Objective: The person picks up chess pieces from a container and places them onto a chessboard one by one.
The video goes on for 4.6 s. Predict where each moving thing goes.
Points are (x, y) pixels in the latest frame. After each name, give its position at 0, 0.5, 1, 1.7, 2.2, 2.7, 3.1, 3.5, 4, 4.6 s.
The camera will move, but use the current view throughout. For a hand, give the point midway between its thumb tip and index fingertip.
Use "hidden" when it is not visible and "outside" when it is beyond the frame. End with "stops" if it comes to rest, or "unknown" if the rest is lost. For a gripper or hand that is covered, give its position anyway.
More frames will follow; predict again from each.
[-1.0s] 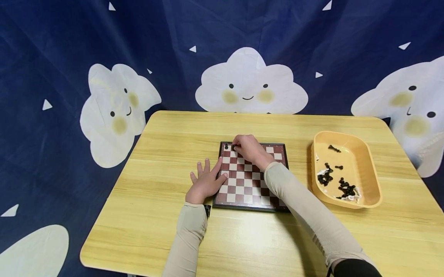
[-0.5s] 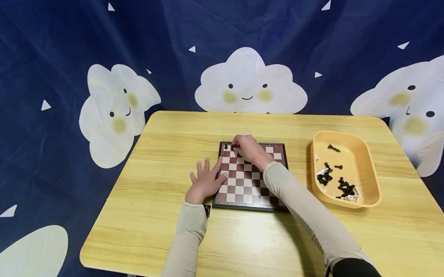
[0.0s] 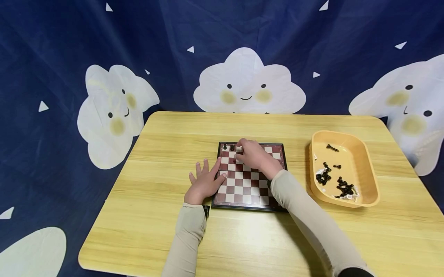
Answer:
black chess piece: hidden hidden hidden hidden hidden (328, 179) (329, 164) (330, 164) (330, 164) (314, 149)
right hand: (235, 150) (259, 169) (328, 158) (326, 177) unknown

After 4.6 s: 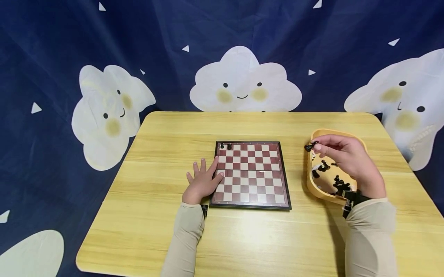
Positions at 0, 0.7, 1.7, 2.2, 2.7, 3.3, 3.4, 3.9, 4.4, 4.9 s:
black chess piece: (310, 146) (308, 133) (395, 125) (400, 119) (396, 124) (387, 118) (392, 118) (399, 115) (396, 114) (386, 115)
right hand: (315, 146) (314, 134) (406, 123) (414, 116) (407, 119) (401, 113) (405, 114) (406, 114) (401, 113) (390, 111)

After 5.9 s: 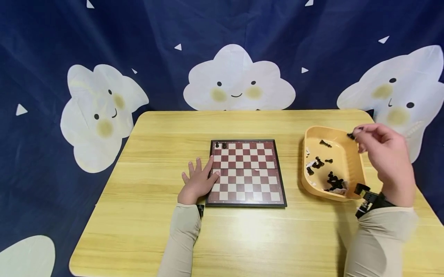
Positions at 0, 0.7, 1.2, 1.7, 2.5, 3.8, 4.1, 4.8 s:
black chess piece: (354, 135) (329, 166) (332, 178) hidden hidden hidden hidden hidden
black chess bishop: hidden hidden hidden hidden hidden (331, 176) (332, 170) (297, 134)
right hand: (354, 132) (331, 166) (333, 171) unknown

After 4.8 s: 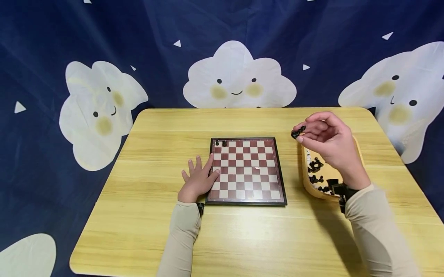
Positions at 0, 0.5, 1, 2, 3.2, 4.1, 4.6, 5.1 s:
black chess bishop: (298, 132) (281, 131) (275, 131) (253, 135) (235, 142) (234, 141) stops
right hand: (304, 132) (284, 130) (275, 131) (252, 134) (231, 142) stops

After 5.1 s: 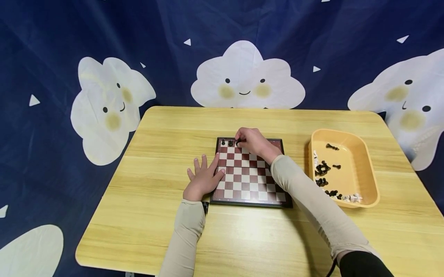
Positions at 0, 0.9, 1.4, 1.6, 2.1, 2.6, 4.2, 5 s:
right hand: (236, 142) (244, 141) (289, 136) (315, 132) (346, 134) (347, 135) (339, 160) (328, 168)

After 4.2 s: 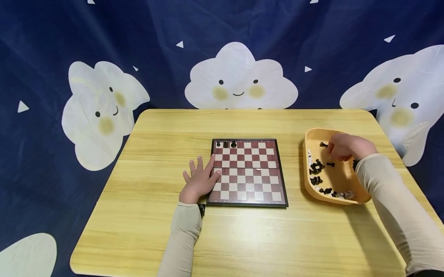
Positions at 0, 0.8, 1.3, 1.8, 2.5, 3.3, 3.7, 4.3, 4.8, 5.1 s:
slender black chess piece: hidden hidden hidden hidden hidden (321, 164) (325, 158) (318, 152) (302, 132) (289, 131)
right hand: (333, 158) (322, 166) (335, 165) (326, 163) (314, 168) (325, 166) (324, 162) (315, 154) (305, 128) (296, 126)

